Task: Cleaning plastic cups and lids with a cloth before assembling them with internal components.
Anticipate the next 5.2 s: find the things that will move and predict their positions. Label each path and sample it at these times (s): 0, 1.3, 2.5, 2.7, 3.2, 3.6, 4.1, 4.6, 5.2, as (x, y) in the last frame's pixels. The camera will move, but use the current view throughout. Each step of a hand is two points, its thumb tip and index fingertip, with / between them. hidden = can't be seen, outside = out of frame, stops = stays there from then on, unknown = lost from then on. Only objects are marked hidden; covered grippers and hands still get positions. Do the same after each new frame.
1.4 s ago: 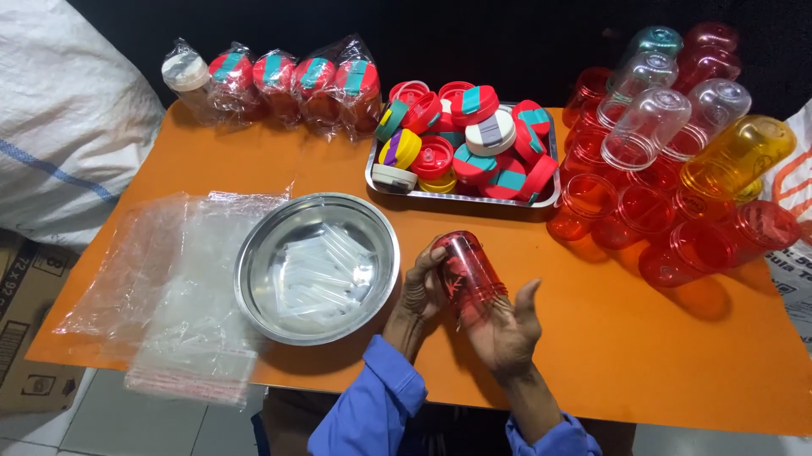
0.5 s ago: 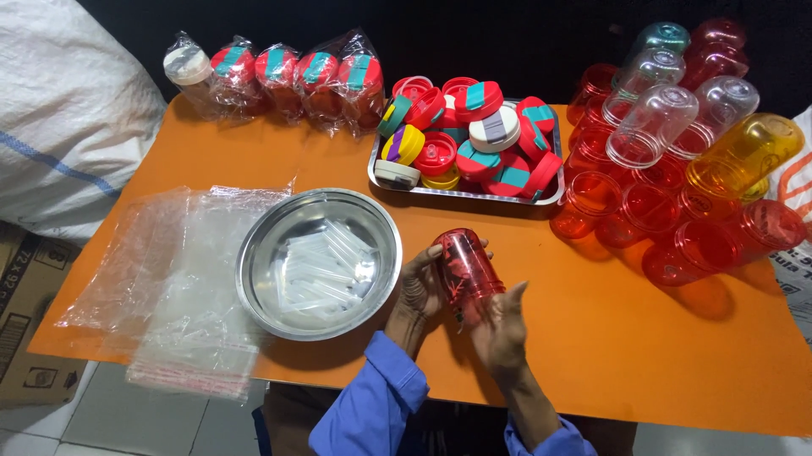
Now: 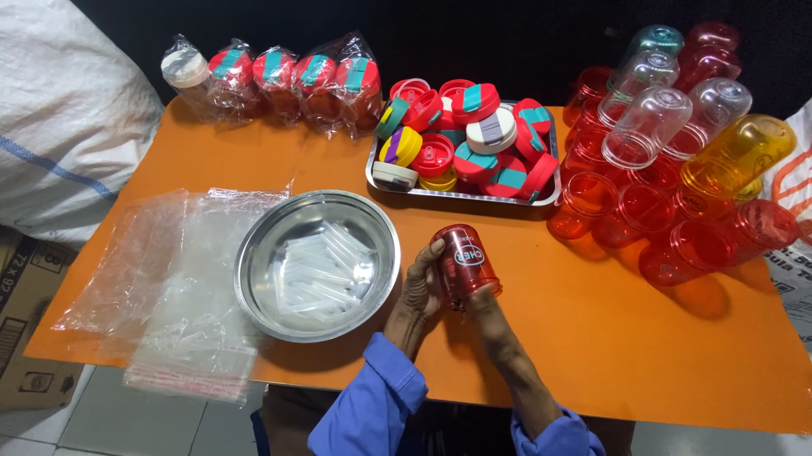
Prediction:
red translucent plastic cup: (467, 263) (467, 266) (469, 264) (470, 265) (470, 263) (453, 253) (448, 259) (446, 267) (471, 281)
green and white patterned cloth: (463, 271) (465, 267) (468, 273) (470, 276) (479, 302) (523, 303) (438, 248) (444, 230) (442, 235)
left hand: (449, 241)/(454, 237) (451, 244)/(454, 238) (457, 248)/(455, 248) (455, 248)/(455, 251) (454, 248)/(464, 247) (433, 238)/(448, 225) (429, 243)/(462, 236) (440, 230)/(458, 230) (465, 254)/(480, 242)
right hand: (463, 289)/(438, 291) (441, 286)/(435, 301) (542, 271)/(481, 252) (537, 266)/(478, 253) (494, 280)/(475, 266) (533, 307)/(536, 285) (456, 288)/(443, 257) (460, 253)/(452, 231) (466, 231)/(445, 219)

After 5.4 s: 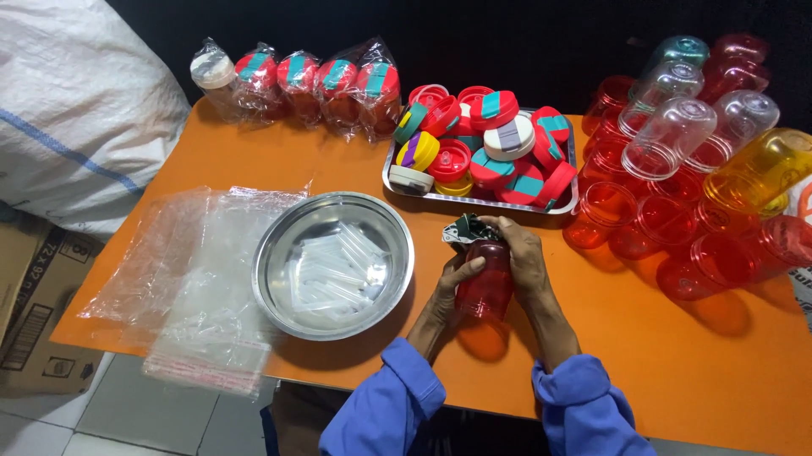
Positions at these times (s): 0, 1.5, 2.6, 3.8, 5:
red translucent plastic cup: (485, 281) (457, 263) (472, 265) stops
green and white patterned cloth: (467, 232) (463, 229) (483, 231) (494, 240) (494, 241)
left hand: (485, 264)/(493, 243) (445, 235)/(456, 229) (466, 241)/(460, 238) (464, 241)/(462, 229) (470, 240)/(462, 227)
right hand: (495, 220)/(471, 217) (485, 260)/(474, 238) (477, 262)/(489, 234) (480, 262)/(490, 243) (483, 258)/(495, 241)

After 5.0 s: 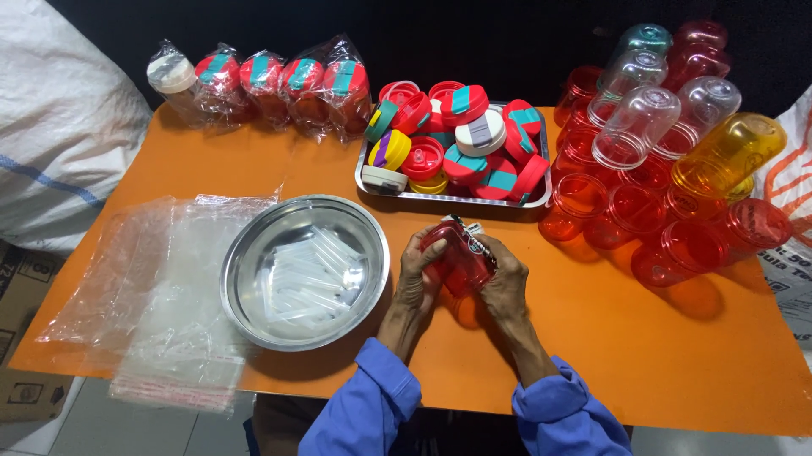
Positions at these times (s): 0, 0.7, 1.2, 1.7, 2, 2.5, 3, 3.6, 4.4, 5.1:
red translucent plastic cup: (455, 258) (455, 261) (452, 255) (450, 248) (449, 246) (456, 250) (452, 250) (465, 256) (513, 260) (533, 253)
green and white patterned cloth: (472, 237) (466, 227) (482, 253) (485, 256) (470, 267) (491, 291) (542, 275) (589, 292) (572, 300) (572, 300)
left hand: (447, 237)/(440, 224) (449, 241)/(442, 227) (438, 232)/(434, 227) (431, 228)/(426, 230) (430, 230)/(424, 231) (443, 232)/(436, 232) (431, 227)/(431, 232) (432, 232)/(449, 231) (478, 259)/(471, 234) (502, 288)/(501, 254)
right hand: (462, 255)/(473, 237) (461, 260)/(473, 237) (467, 258)/(472, 249) (479, 272)/(475, 261) (476, 280)/(463, 270) (488, 271)/(487, 246) (559, 296)/(552, 265) (538, 322)/(580, 281) (496, 265)/(533, 223) (508, 257)/(549, 216)

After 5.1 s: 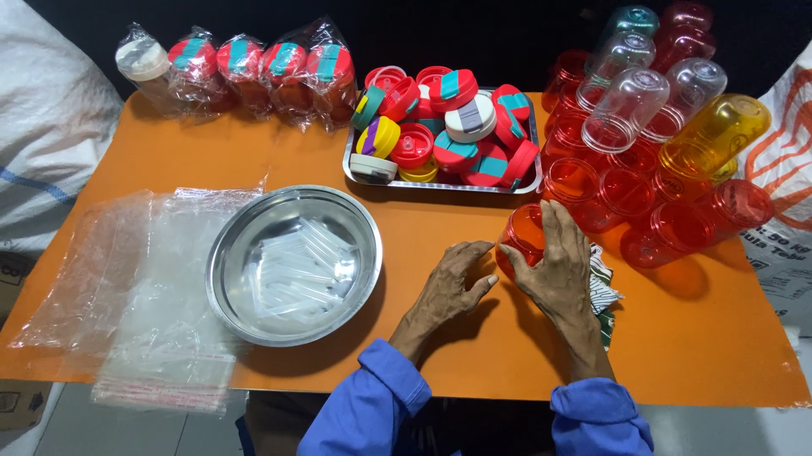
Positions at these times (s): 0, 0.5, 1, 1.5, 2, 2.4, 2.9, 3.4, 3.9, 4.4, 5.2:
green and white patterned cloth: (600, 291) (600, 291) (600, 291) (600, 291) (600, 291) (600, 291) (600, 291) (600, 291) (600, 291) (600, 291) (583, 289)
red lid with teal stripe: (520, 163) (520, 163) (520, 163) (520, 163) (520, 163) (517, 165) (511, 166) (512, 161) (519, 147) (471, 240) (442, 264)
left hand: (496, 277)/(494, 243) (495, 276)/(490, 244) (493, 275)/(487, 245) (483, 266)/(481, 241) (477, 259)/(477, 237) (479, 239)/(472, 210) (481, 223)/(480, 185) (476, 222)/(475, 187) (472, 206)/(472, 187) (420, 212)/(478, 219) (411, 243)/(444, 239)
right hand: (502, 245)/(543, 202) (497, 253)/(542, 203) (499, 249)/(542, 199) (489, 234)/(503, 209) (510, 185)/(519, 154) (510, 176)/(528, 143) (509, 173)/(527, 148) (504, 170)/(533, 141) (503, 169)/(539, 131) (447, 273)/(484, 208) (550, 305)/(588, 262)

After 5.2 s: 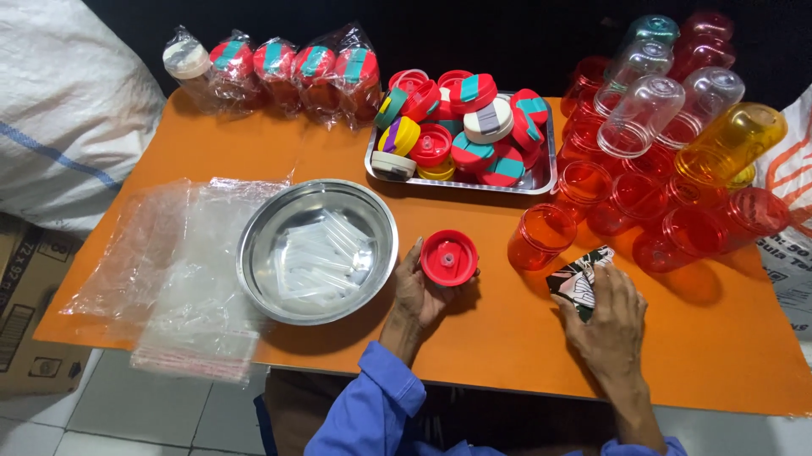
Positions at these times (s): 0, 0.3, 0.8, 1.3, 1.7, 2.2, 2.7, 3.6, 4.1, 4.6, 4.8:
green and white patterned cloth: (579, 284) (583, 282) (490, 255) (451, 228) (460, 232) (435, 253) (453, 238) (419, 272) (425, 275) (430, 269) (446, 259)
right hand: (554, 305)/(593, 264) (573, 315)/(575, 285) (501, 275)/(500, 260) (428, 262)/(436, 253) (439, 260)/(448, 248) (411, 292)/(437, 279) (441, 257)/(463, 280) (441, 244)/(456, 284) (435, 258)/(438, 262) (454, 270)/(445, 253) (470, 263)/(468, 248)

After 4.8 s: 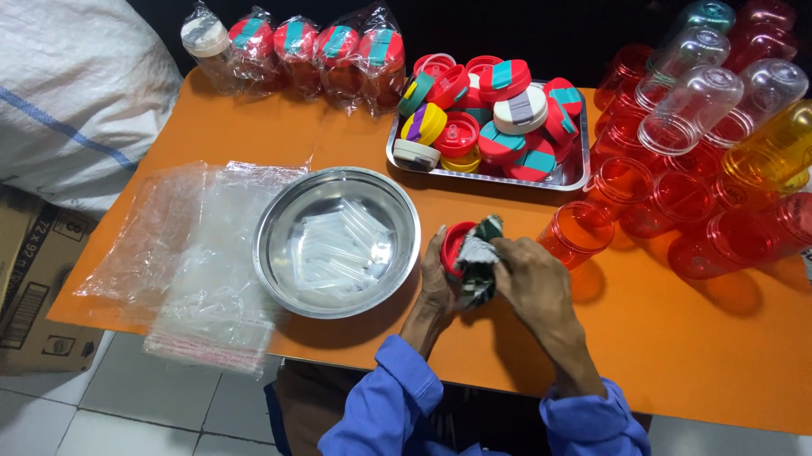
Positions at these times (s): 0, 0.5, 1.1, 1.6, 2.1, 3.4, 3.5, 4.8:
green and white patterned cloth: (478, 260) (469, 238) (454, 251) (485, 261) (495, 269) (499, 237) (476, 257) (501, 236)
red lid with teal stripe: (462, 248) (464, 257) (458, 244) (463, 256) (474, 261) (487, 288) (473, 286) (488, 291)
left hand: (445, 227)/(472, 226) (445, 229)/(471, 225) (428, 224)/(462, 235) (445, 228)/(465, 231) (448, 244)/(472, 242) (495, 293)/(472, 277) (502, 294)/(479, 277) (481, 282)/(476, 258)
right hand: (494, 262)/(492, 247) (486, 252)/(475, 240) (476, 280)/(454, 268) (494, 287)/(487, 260) (476, 286)/(492, 268) (505, 268)/(493, 252) (471, 290)/(457, 275) (493, 277)/(505, 250)

